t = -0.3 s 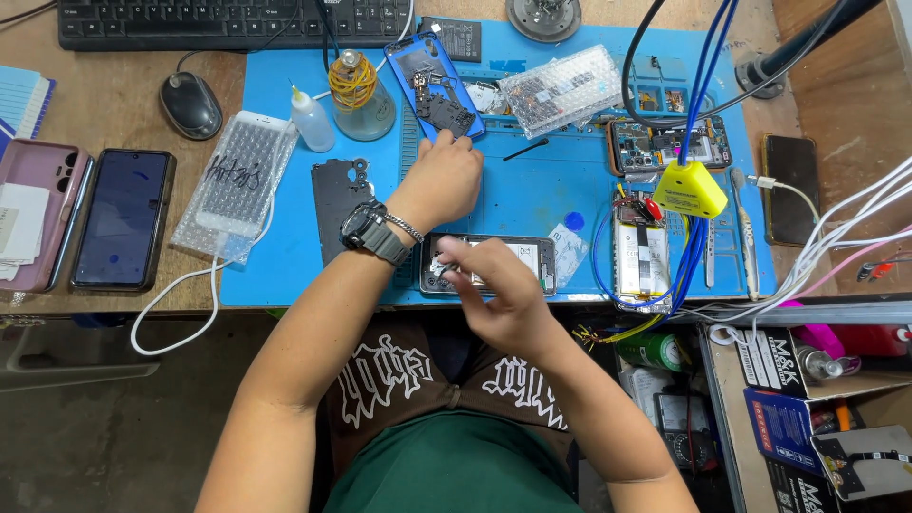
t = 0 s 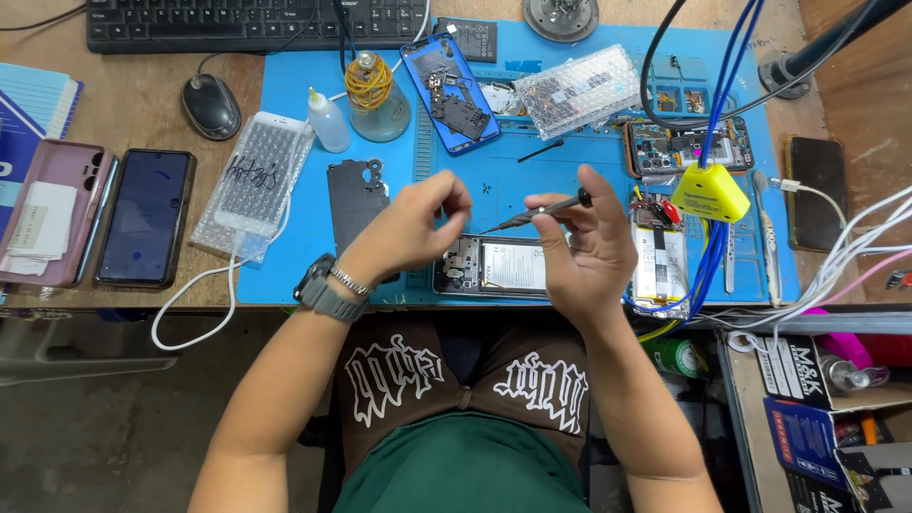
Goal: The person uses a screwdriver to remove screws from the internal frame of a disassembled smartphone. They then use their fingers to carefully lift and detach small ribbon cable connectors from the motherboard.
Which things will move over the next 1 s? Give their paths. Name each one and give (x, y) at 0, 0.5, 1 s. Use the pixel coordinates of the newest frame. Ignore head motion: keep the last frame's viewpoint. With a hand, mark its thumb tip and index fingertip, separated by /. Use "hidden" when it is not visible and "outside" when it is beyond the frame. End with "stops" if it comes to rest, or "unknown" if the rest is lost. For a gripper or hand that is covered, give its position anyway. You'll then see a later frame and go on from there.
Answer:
black precision screwdriver: (542, 212) (493, 214) (468, 227)
left hand: (461, 217)/(465, 214) (444, 250)/(451, 234) (435, 263)/(442, 244)
right hand: (538, 218)/(587, 169) (492, 223)/(526, 170) (464, 239)/(478, 187)

